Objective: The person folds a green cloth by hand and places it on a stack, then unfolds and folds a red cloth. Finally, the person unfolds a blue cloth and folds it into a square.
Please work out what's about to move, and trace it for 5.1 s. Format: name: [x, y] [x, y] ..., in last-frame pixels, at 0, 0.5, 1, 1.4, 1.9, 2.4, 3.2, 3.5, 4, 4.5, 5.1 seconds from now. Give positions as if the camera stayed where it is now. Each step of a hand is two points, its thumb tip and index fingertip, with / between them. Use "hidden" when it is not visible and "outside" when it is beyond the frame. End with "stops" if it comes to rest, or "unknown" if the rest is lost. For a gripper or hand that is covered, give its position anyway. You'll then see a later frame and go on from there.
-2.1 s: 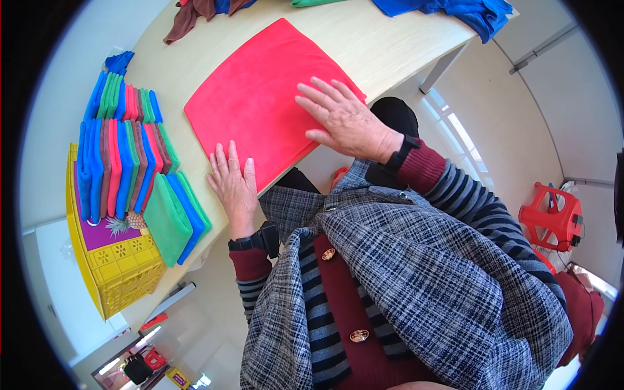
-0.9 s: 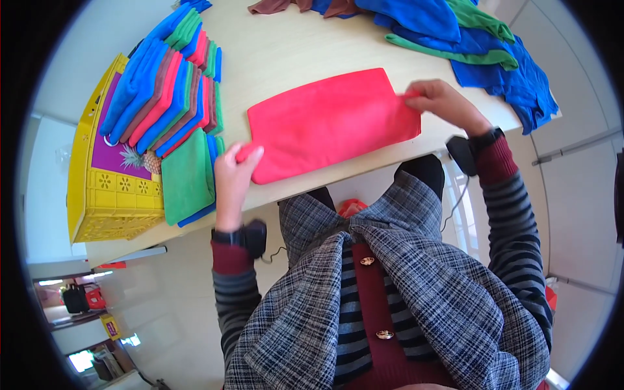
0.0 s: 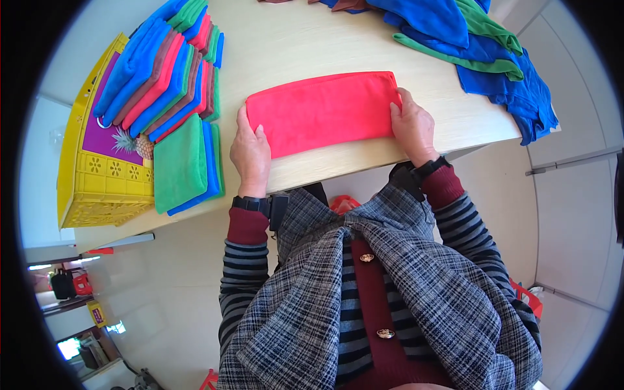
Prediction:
left hand: [260, 127]/[243, 108] [259, 134]/[246, 114] [258, 135]/[242, 121] [330, 149]/[324, 121] [324, 164]/[307, 130] [295, 155]/[277, 129] [295, 126]/[281, 100] [294, 128]/[280, 103] [288, 137]/[271, 112] [268, 131]/[252, 130] [247, 123]/[253, 117]
right hand: [393, 106]/[399, 94] [404, 117]/[407, 104] [407, 120]/[411, 108] [373, 121]/[377, 95] [355, 132]/[364, 104] [374, 120]/[385, 93] unknown

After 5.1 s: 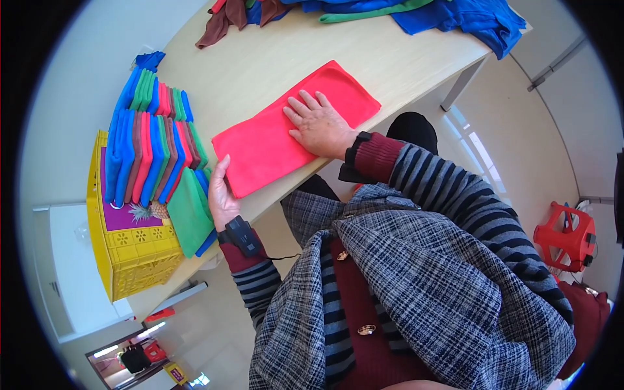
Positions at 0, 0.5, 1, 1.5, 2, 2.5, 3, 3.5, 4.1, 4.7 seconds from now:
red cloth: [291, 129] [288, 124] [300, 113] [303, 118] [308, 114] [312, 114] [302, 117] stops
left hand: [226, 157]/[231, 150] [242, 101]/[244, 103] [296, 88]/[291, 98] [286, 107]/[282, 106] [314, 122]/[291, 103] [321, 126]/[297, 103] [340, 136]/[314, 110] [336, 146]/[317, 122] [310, 161]/[301, 143] [305, 161]/[300, 138]
right hand: [289, 133]/[284, 109] [294, 163]/[284, 145] [310, 94]/[301, 101] [295, 80]/[298, 84] [310, 79]/[314, 69] [340, 98]/[339, 82] [312, 116]/[299, 97] [320, 106]/[309, 87] [324, 143]/[305, 110] [344, 132]/[317, 114]

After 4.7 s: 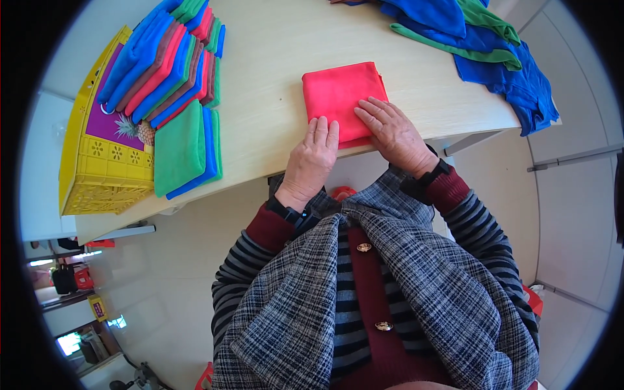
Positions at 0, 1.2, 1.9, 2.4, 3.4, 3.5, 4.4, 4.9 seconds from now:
left hand: [326, 145]/[332, 122] [307, 79]/[305, 79] [348, 109]/[336, 83] [355, 127]/[342, 93] [341, 143]/[331, 110] [339, 143]/[328, 111] [335, 136]/[324, 106] [344, 116]/[330, 89]
right hand: [373, 135]/[358, 107] [339, 111]/[349, 83] [342, 114]/[350, 84] [361, 101]/[372, 77] [373, 108]/[380, 80] [359, 111]/[366, 81] unknown

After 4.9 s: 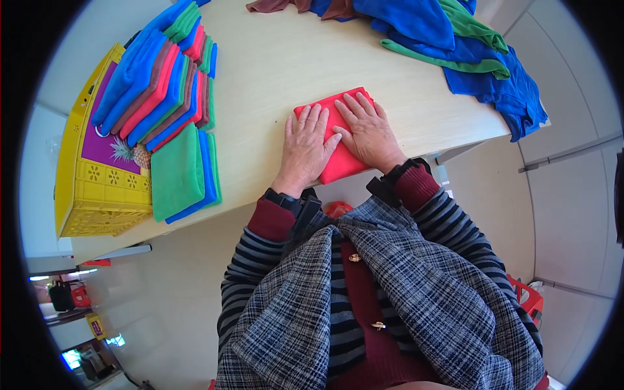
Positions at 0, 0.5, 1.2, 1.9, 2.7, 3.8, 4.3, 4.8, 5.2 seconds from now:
red cloth: [339, 134] [329, 140] [320, 143] [315, 148] stops
left hand: [338, 137]/[323, 110] [325, 147]/[303, 123] [336, 137]/[321, 109] [327, 121]/[305, 98] [348, 146]/[329, 121] [347, 154]/[317, 123] [357, 179]/[333, 142] [295, 166]/[280, 140] [313, 160]/[290, 129]
right hand: [338, 128]/[342, 101] [352, 140]/[355, 111] [320, 148]/[322, 117] [328, 139]/[336, 107] [356, 133]/[352, 111] [333, 129]/[321, 105] [344, 124]/[343, 102] [317, 146]/[318, 115] [304, 155]/[306, 124]

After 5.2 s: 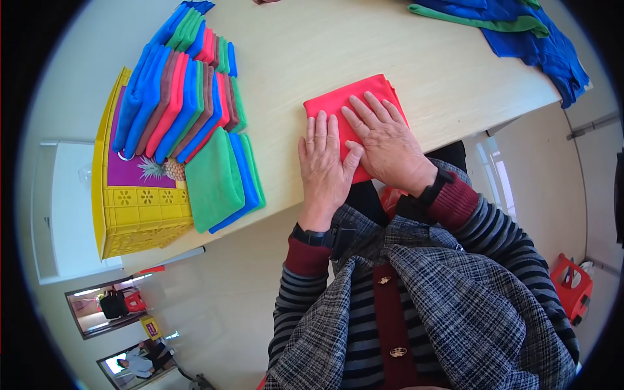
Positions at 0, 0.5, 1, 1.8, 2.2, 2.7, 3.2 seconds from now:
red cloth: [357, 128] [353, 130] [335, 187] [196, 180] [198, 178] [205, 177] [205, 177]
blue cloth: [462, 4] [462, 4] [462, 4] [462, 4] [462, 4] [462, 4] outside
left hand: [361, 148]/[330, 117] [359, 148]/[329, 119] [318, 203]/[326, 188] [176, 197]/[184, 182] [184, 198]/[194, 181] [235, 210]/[249, 192] [312, 160]/[314, 162]
right hand: [351, 143]/[347, 108] [373, 121]/[377, 88] [354, 164]/[337, 131] [369, 146]/[359, 129] [368, 147]/[356, 127] [436, 55]/[430, 54] [473, 6]/[477, 3]

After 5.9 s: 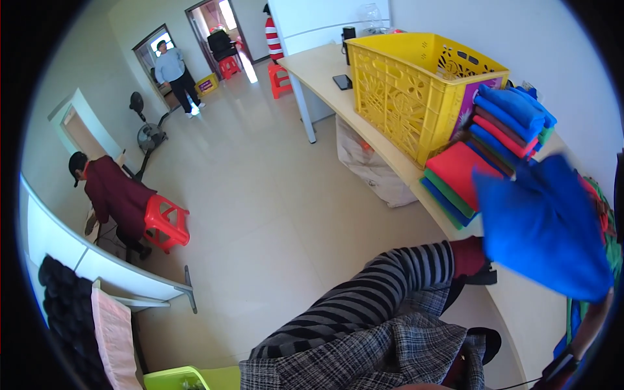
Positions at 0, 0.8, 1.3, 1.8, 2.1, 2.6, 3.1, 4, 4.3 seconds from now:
blue cloth: [544, 229] [539, 289] [528, 281] [534, 277] [551, 285] [552, 293] [555, 291] [551, 301] [552, 307]
left hand: [537, 244]/[540, 209] [515, 226]/[518, 237] [461, 289]/[461, 283] [471, 287]/[470, 285] [507, 283]/[502, 278] [509, 283]/[517, 276] [513, 287]/[526, 279] [479, 255]/[489, 249] [478, 251]/[486, 250]

